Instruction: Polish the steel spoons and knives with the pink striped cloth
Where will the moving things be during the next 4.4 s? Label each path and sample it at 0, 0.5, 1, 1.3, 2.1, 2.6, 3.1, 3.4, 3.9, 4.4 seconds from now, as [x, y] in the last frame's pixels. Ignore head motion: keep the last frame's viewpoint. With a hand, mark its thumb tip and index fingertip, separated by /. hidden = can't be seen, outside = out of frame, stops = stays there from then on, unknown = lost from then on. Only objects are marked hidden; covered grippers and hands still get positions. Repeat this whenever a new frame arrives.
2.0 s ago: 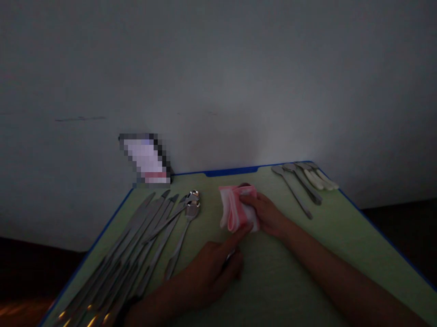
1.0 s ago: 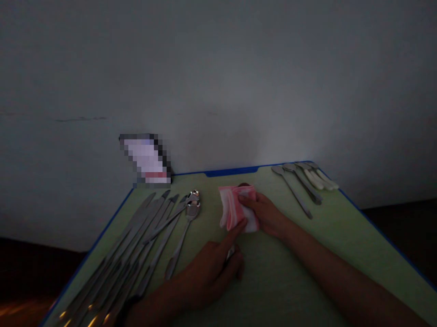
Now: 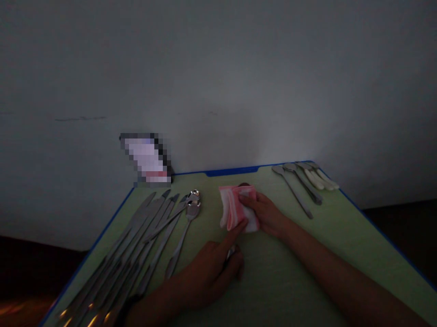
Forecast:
pink and white striped cloth: [238, 209] [238, 208] [238, 208] [240, 204] [235, 209] [246, 202] [248, 199] [247, 200] [247, 199] [254, 190]
long steel spoon: [236, 229] [236, 229] [236, 229] [235, 231] [234, 235] [239, 231] [245, 230] [248, 230] [247, 228] [251, 224]
left hand: [242, 257]/[248, 222] [242, 257]/[248, 221] [242, 258]/[249, 224] [240, 263]/[255, 260] [239, 258]/[249, 267] [240, 259]/[252, 264] [246, 283]/[251, 286] [252, 283]/[257, 274] [248, 269]/[255, 269] [247, 270]/[255, 275]
right hand: [241, 198]/[237, 196] [241, 198]/[237, 196] [241, 198]/[237, 194] [244, 194]/[243, 189] [244, 197]/[234, 203] [251, 192]/[248, 186] [256, 190]/[251, 188] [254, 189]/[248, 187] [254, 189]/[246, 185] [266, 179]/[257, 177]

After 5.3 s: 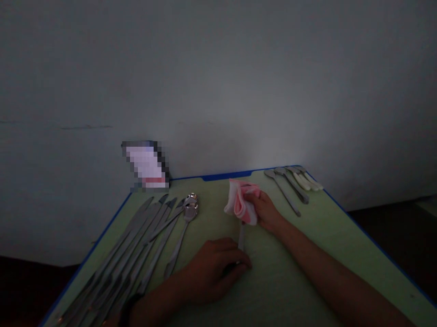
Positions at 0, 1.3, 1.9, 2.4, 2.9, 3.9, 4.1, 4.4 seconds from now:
pink and white striped cloth: [242, 201] [241, 202] [241, 201] [245, 195] [248, 193] [242, 199] stops
long steel spoon: [242, 228] [242, 227] [242, 227] [240, 222] [241, 219] [241, 223] stops
left hand: [244, 268]/[251, 271] [244, 266]/[252, 270] [244, 266]/[252, 269] [239, 252]/[250, 249] [240, 242]/[240, 221] [241, 250]/[248, 239] stops
right hand: [244, 195]/[242, 194] [245, 191]/[240, 193] [244, 192]/[240, 193] [250, 187]/[246, 184] [250, 186]/[248, 186] [248, 190]/[243, 188] stops

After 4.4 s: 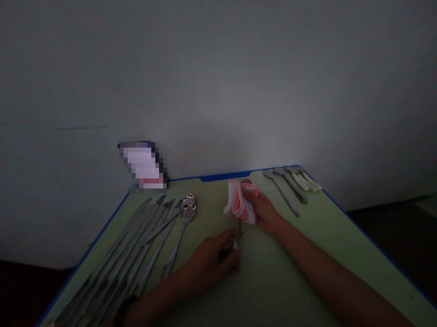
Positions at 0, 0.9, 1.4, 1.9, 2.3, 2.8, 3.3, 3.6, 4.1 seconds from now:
pink and white striped cloth: [240, 201] [243, 198] [239, 204] [239, 204] [239, 204] [239, 204] [239, 204] [249, 193] [246, 203]
left hand: [239, 254]/[245, 244] [237, 254]/[246, 245] [238, 253]/[245, 255] [238, 254]/[244, 253] [240, 254]/[244, 254] [240, 255]/[245, 257] [238, 253]/[243, 253] [234, 242]/[243, 230] [235, 245]/[242, 238]
right hand: [245, 192]/[241, 189] [251, 184]/[245, 187] [245, 191]/[240, 191] [244, 192]/[239, 194] [244, 192]/[239, 194] [244, 192]/[239, 194] [244, 192]/[238, 194] [259, 181]/[250, 183] [255, 190]/[245, 199]

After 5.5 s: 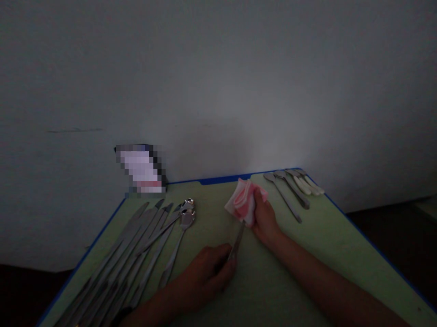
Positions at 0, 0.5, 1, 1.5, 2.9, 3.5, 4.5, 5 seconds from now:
pink and white striped cloth: [244, 201] [241, 209] [239, 207] [240, 204] [234, 211] [249, 196] [225, 219] [222, 221]
long steel spoon: [242, 227] [239, 232] [239, 231] [239, 230] [237, 236] [239, 223] [230, 216] [227, 217]
left hand: [239, 261]/[231, 278] [239, 263]/[233, 278] [239, 262]/[234, 278] [237, 260]/[233, 276] [238, 252]/[232, 277] [233, 244]/[236, 266] [234, 246]/[231, 273] [237, 248]/[228, 273]
right hand: [258, 190]/[248, 192] [243, 200]/[241, 200] [248, 195]/[243, 197] [247, 193]/[243, 191] [248, 199]/[240, 211] [254, 189]/[251, 192] [233, 209]/[227, 215] [230, 212]/[225, 219]

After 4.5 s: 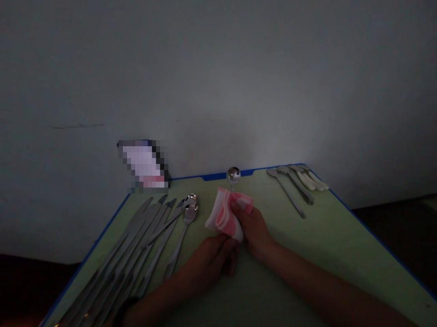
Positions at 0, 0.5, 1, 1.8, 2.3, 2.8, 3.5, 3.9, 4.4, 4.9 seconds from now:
pink and white striped cloth: [227, 213] [225, 216] [224, 215] [225, 215] [244, 195] [232, 209] [241, 196] [235, 205] [239, 199] [246, 199]
long steel spoon: [232, 211] [229, 212] [230, 211] [231, 211] [239, 225] [230, 225] [235, 222] [234, 227] [234, 226] [237, 223]
left hand: [236, 240]/[233, 267] [239, 243]/[231, 266] [234, 235]/[231, 262] [234, 235]/[232, 262] [237, 251]/[231, 279] [232, 234]/[230, 264] [233, 237]/[230, 269] [239, 246]/[238, 256] [236, 241]/[239, 250] [235, 245]/[242, 232]
right hand: [236, 204]/[229, 210] [232, 206]/[227, 214] [233, 206]/[228, 214] [228, 210]/[225, 211] [250, 187]/[248, 187] [235, 205]/[233, 202] [246, 189]/[245, 188] [241, 196]/[239, 192] [245, 192]/[244, 190] [248, 191]/[245, 188]

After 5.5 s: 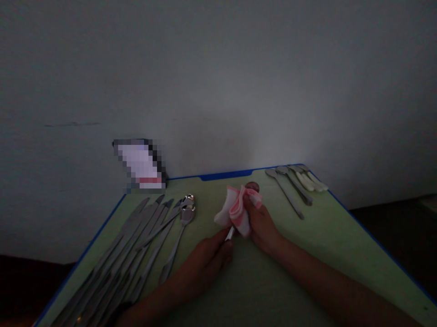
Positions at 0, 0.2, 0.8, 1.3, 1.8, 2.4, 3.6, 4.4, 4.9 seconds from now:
pink and white striped cloth: [237, 209] [239, 206] [242, 210] [246, 205] [242, 211] [254, 248] [283, 208] [238, 226] [245, 226]
long steel spoon: [234, 228] [236, 227] [237, 228] [242, 229] [246, 202] [246, 235] [242, 213] [251, 234] [306, 181]
left hand: [234, 245]/[237, 249] [236, 246]/[238, 256] [234, 245]/[239, 252] [237, 255]/[232, 279] [225, 231]/[223, 241] [222, 231]/[227, 256] [203, 222]/[215, 240] [235, 253]/[233, 235] [231, 243]/[234, 235]
right hand: [247, 197]/[239, 202] [250, 193]/[244, 196] [252, 196]/[244, 197] [250, 195]/[247, 203] [243, 197]/[244, 209] [253, 236]/[259, 245] [276, 203]/[276, 209] [253, 238]/[248, 240] [299, 180]/[303, 190]

